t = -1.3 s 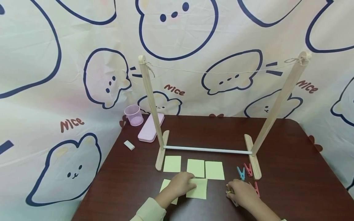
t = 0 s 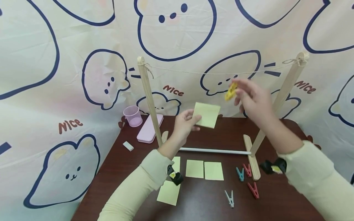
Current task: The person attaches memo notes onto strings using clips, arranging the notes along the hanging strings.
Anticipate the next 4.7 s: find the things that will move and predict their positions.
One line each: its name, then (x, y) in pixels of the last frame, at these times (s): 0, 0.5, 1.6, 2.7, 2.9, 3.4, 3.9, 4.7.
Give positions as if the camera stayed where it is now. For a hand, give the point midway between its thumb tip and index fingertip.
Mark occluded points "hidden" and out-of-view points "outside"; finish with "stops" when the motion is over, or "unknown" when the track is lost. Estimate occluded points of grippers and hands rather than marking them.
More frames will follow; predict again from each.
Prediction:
yellow memo note: (206, 115) (214, 94) stops
yellow memo note: (169, 193) (169, 193) (169, 193) (169, 193) (169, 193) (173, 195) (175, 187) (186, 119)
yellow clothespin: (231, 91) (223, 66) (220, 73) stops
grey clothespin: (230, 198) (230, 198) (230, 198) (230, 198) (230, 198) (230, 198) (235, 196) (208, 98)
left hand: (197, 115) (205, 94) (207, 90) (171, 182) (170, 185) (171, 186) (170, 180) (180, 118)
right hand: (229, 86) (220, 58) (216, 64) (220, 177) (219, 183) (221, 189) (223, 186) (206, 95)

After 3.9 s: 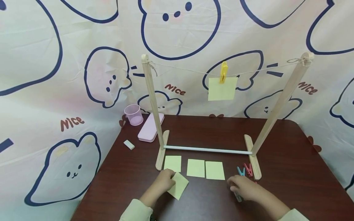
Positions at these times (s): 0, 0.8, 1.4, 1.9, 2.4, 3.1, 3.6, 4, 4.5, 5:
yellow memo note: (178, 185) (189, 118) (194, 99) (197, 88) stops
yellow memo note: (173, 163) (173, 163) (173, 163) (173, 163) (173, 163) (173, 163) (173, 163) (177, 163) (178, 165) (176, 151)
grey clothespin: (237, 196) (213, 97) (204, 65) (205, 70) stops
blue clothespin: (242, 172) (242, 172) (242, 172) (242, 172) (242, 172) (242, 172) (242, 172) (242, 177) (237, 165) (232, 153)
left hand: (171, 179) (182, 117) (187, 98) (192, 88) (194, 87) (180, 138) (167, 161) (170, 162) (169, 157) (168, 150)
right hand: (224, 186) (210, 94) (204, 55) (203, 60) (201, 62) (231, 110) (235, 168) (235, 172) (230, 164) (227, 152)

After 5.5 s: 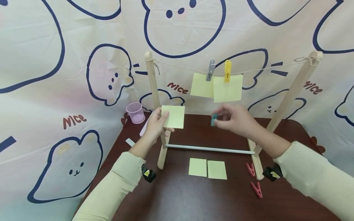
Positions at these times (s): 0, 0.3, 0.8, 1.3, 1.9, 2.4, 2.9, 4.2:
yellow memo note: (173, 117) (173, 98) (178, 87) (181, 82) (182, 82) (183, 79) stops
yellow memo note: (197, 167) (197, 167) (197, 167) (197, 167) (197, 167) (197, 167) (197, 167) (197, 148)
blue clothespin: (213, 120) (200, 82) (189, 63) (188, 69) stops
red clothespin: (251, 169) (251, 169) (251, 169) (251, 169) (251, 169) (251, 169) (251, 169) (258, 162)
left hand: (165, 111) (167, 100) (172, 89) (176, 82) (177, 87) (181, 134) (192, 162) (190, 143)
right hand: (210, 119) (198, 80) (187, 60) (185, 65) (189, 56) (229, 122) (243, 161) (250, 158)

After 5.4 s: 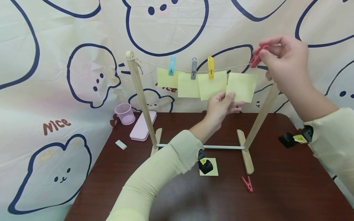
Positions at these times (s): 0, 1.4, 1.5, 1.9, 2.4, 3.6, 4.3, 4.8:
yellow memo note: (241, 87) (242, 80) stops
yellow memo note: (210, 167) (210, 167) (210, 167) (210, 167) (210, 167) (237, 139) (265, 93) hidden
red clothespin: (258, 56) (242, 64) stops
red clothespin: (247, 184) (247, 184) (247, 184) (247, 184) (247, 184) (277, 118) (284, 50) hidden
left hand: (233, 93) (217, 138) (209, 148) (196, 163) (199, 164) (228, 136) (254, 95) unknown
right hand: (255, 47) (262, 88) (261, 109) (251, 158) (243, 180) (272, 117) (281, 40) unknown

